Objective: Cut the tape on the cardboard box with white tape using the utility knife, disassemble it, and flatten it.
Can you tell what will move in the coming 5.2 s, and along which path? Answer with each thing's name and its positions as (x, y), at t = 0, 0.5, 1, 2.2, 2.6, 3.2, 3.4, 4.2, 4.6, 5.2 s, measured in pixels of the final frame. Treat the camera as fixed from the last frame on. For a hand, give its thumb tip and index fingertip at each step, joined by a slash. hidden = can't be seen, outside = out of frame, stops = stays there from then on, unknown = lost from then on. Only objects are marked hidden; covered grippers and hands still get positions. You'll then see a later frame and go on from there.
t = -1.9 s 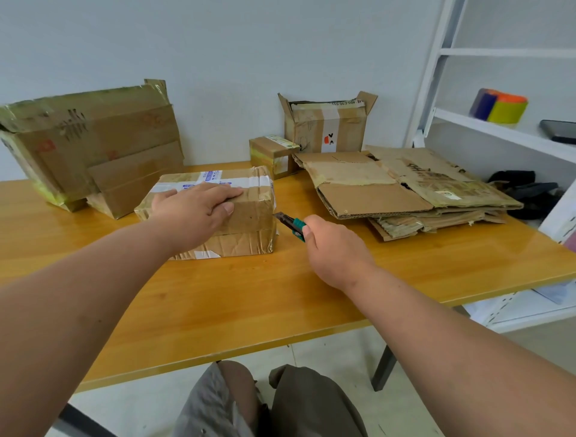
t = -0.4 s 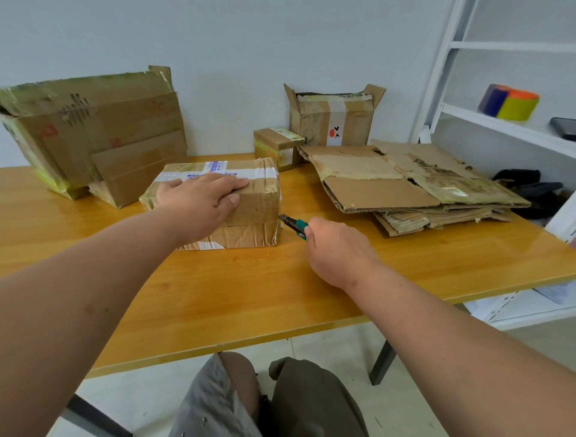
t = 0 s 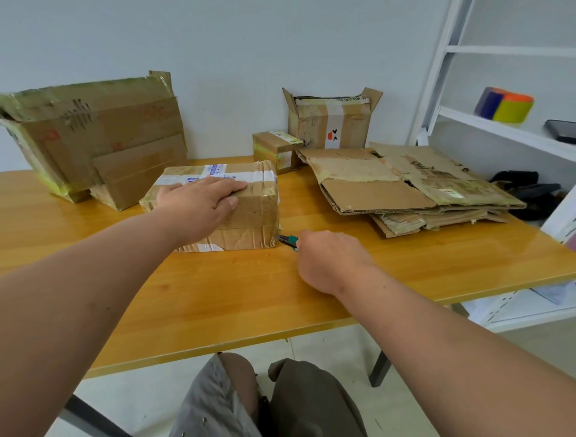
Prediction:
cardboard box with crossed white tape: (223, 207) (219, 204) (227, 208) (224, 208) (224, 209) (223, 208) (216, 205) stops
green utility knife: (292, 241) (298, 239) (307, 253) (247, 266) (223, 275) (195, 289) (229, 279) (223, 273) (217, 273) (209, 295)
left hand: (237, 191)/(246, 177) (200, 195)/(210, 184) (227, 195)/(216, 182) (214, 199)/(220, 184) (214, 199)/(220, 185) (209, 204)/(222, 185) (166, 226)/(203, 195) (187, 220)/(202, 192) (187, 215)/(204, 190) (191, 216)/(204, 194)
right hand: (308, 245)/(303, 250) (313, 240)/(311, 250) (310, 231)/(299, 230) (262, 246)/(247, 248) (230, 254)/(229, 249) (210, 264)/(201, 255) (232, 255)/(222, 246) (234, 251)/(227, 245) (227, 253)/(218, 242) (206, 275)/(198, 273)

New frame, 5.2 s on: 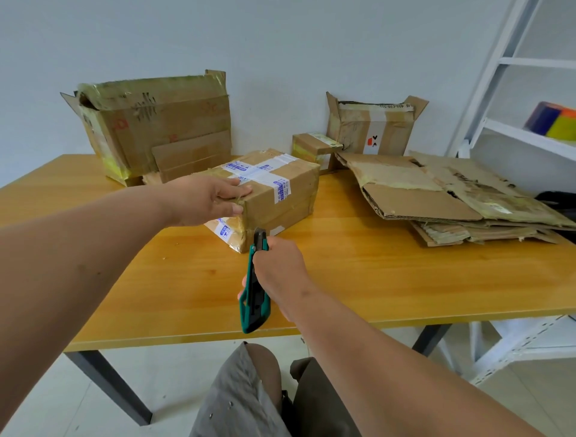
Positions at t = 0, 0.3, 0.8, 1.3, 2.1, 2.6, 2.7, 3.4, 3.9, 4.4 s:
cardboard box with crossed white tape: (265, 197) (267, 199) (268, 198) (268, 198) (240, 202) (241, 203) (241, 203) (239, 202) stops
green utility knife: (255, 283) (264, 295) (311, 235) (302, 223) (305, 212) (303, 220) (303, 221) (303, 220) (295, 234) (300, 227)
left hand: (243, 207)/(254, 187) (262, 191)/(269, 186) (271, 199)/(276, 185) (273, 201)/(276, 187) (269, 199)/(259, 183) (271, 195)/(274, 182) (272, 194)/(274, 183) (269, 189)/(271, 182) stops
right hand: (253, 264)/(246, 261) (262, 269)/(248, 258) (306, 227)/(298, 211) (305, 230)/(304, 202) (305, 213)/(305, 192) (306, 223)/(303, 204) (307, 224)/(301, 215) (307, 224)/(301, 215) (302, 239)/(298, 239) (305, 230)/(298, 230)

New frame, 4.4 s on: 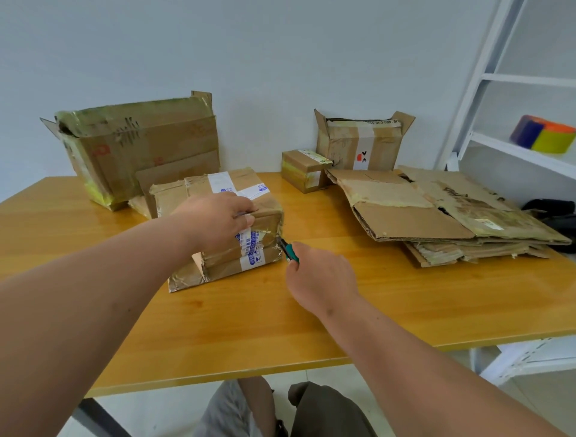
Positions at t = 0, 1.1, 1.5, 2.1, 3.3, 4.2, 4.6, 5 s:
cardboard box with crossed white tape: (223, 229) (218, 229) (236, 236) (239, 231) (242, 231) (247, 229) (240, 225) (242, 222)
green utility knife: (291, 252) (294, 279) (313, 286) (249, 303) (243, 300) (293, 270) (314, 263) (321, 266)
left hand: (254, 213)/(258, 205) (245, 219)/(262, 203) (215, 219)/(236, 233) (236, 233)/(241, 221) (234, 235)/(241, 224) (212, 236)/(231, 225) (205, 227)/(218, 221) (231, 254)/(237, 210)
right hand: (295, 256)/(289, 255) (306, 284)/(297, 285) (303, 270)/(295, 252) (256, 292)/(239, 261) (254, 290)/(236, 260) (298, 264)/(285, 236) (318, 260)/(310, 233) (320, 264)/(315, 235)

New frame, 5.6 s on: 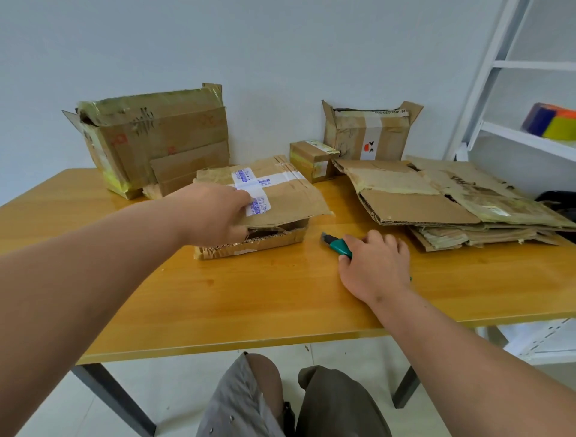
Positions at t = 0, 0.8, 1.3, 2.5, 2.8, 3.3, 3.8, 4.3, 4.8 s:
cardboard box with crossed white tape: (256, 206) (251, 207) (254, 213) (247, 205) (250, 201) (275, 205) (273, 208) (270, 219) (259, 234)
green utility knife: (341, 247) (387, 255) stops
left hand: (248, 226)/(247, 208) (237, 179)/(230, 197) (235, 169)/(224, 165) (196, 210)/(230, 147) (193, 196)/(199, 146) (202, 226)/(247, 205) (163, 231)/(214, 208) (237, 226)/(234, 216) (246, 269)/(243, 239)
right hand: (342, 248)/(345, 228) (275, 203)/(320, 165) (311, 205)/(318, 181) (317, 209)/(310, 185) (321, 209)/(317, 184) (345, 205)/(332, 202) (337, 229)/(339, 209) (311, 235)/(308, 225) (303, 251)/(308, 229)

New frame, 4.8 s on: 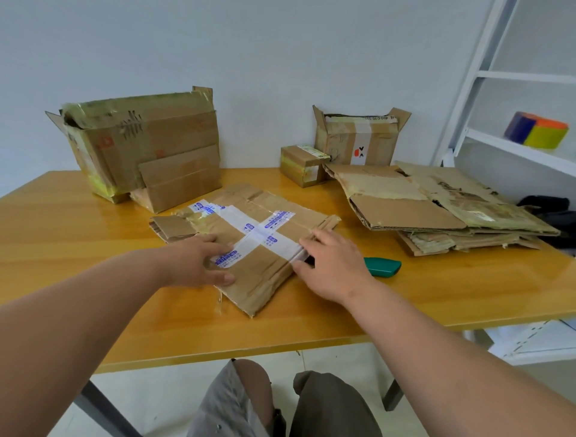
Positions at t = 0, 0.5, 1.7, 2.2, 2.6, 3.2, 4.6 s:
cardboard box with crossed white tape: (250, 240) (238, 249) (244, 258) (247, 264) (248, 271) (249, 275) (244, 259)
left hand: (236, 275)/(234, 244) (257, 275)/(240, 236) (244, 249)/(235, 227) (253, 238)/(230, 209) (246, 224)/(235, 210) (247, 230)/(228, 201) (253, 266)/(233, 236)
right hand: (294, 256)/(299, 234) (315, 261)/(309, 237) (252, 250)/(267, 235) (240, 239)/(261, 207) (257, 217)/(263, 213) (255, 219)/(265, 201) (255, 244)/(266, 232)

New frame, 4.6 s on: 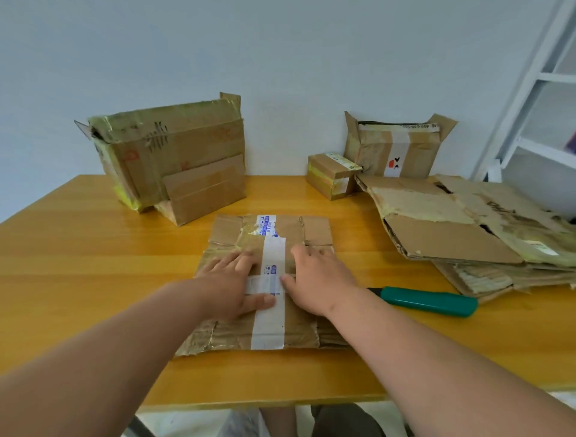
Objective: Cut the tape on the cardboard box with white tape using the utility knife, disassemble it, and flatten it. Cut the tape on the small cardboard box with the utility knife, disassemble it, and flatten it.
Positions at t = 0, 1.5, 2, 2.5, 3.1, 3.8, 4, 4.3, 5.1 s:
cardboard box with crossed white tape: (268, 282) (320, 162) (455, 174) (448, 218) (452, 213) (463, 206) stops
small cardboard box: (333, 175) (333, 175) (333, 175) (333, 175) (333, 175) (333, 175) (331, 171) (324, 164) (288, 200)
left hand: (280, 298)/(257, 257) (275, 226)/(294, 170) (411, 210)/(472, 173) (439, 245)/(442, 225) (426, 214)/(427, 196) (334, 179)/(330, 156) (338, 178)/(327, 158) (328, 184)/(317, 168) (255, 211)/(269, 152)
right hand: (281, 270)/(293, 254) (404, 216)/(357, 171) (526, 215)/(501, 177) (492, 228)/(489, 230) (461, 208)/(463, 200) (353, 180)/(355, 165) (343, 183)/(351, 166) (332, 181)/(334, 163) (298, 220)/(290, 202)

